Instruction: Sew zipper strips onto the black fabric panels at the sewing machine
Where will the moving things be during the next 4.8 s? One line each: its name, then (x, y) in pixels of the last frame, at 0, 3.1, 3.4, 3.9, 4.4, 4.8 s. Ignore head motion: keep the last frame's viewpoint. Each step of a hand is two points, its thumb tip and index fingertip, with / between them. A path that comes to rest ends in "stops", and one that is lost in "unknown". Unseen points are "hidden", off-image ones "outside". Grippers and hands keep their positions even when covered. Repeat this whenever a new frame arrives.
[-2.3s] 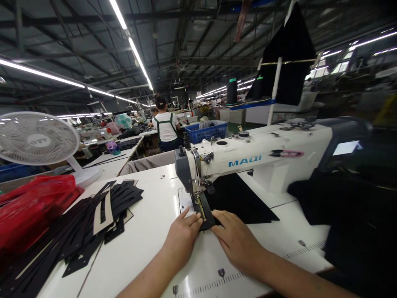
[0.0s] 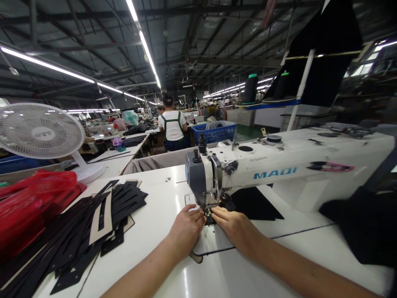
black fabric panel with zipper strip: (247, 204) (271, 283) outside (276, 287) (279, 297) (271, 288)
left hand: (204, 222)/(208, 223) (210, 246)/(216, 237) (208, 225)/(212, 224) (208, 225)/(212, 228) (210, 224)/(213, 226) (209, 221)/(211, 225)
right hand: (218, 219)/(207, 220) (224, 212)/(223, 212) (236, 266)/(227, 260) (218, 239)/(214, 235) (222, 223)/(215, 221) (220, 219)/(214, 218)

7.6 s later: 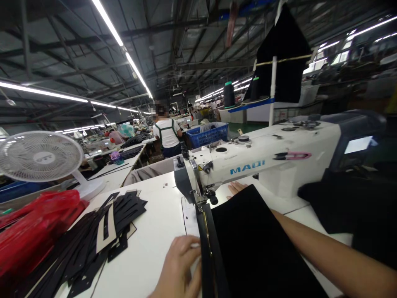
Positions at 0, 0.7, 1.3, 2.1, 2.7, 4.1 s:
black fabric panel with zipper strip: (251, 244) (258, 261) (256, 261) (252, 237) (255, 243) (245, 213)
left hand: (204, 257)/(214, 247) (205, 243)/(215, 229) (204, 240)/(213, 227) (203, 244)/(214, 230) (207, 261)/(218, 247) (201, 249)/(214, 236)

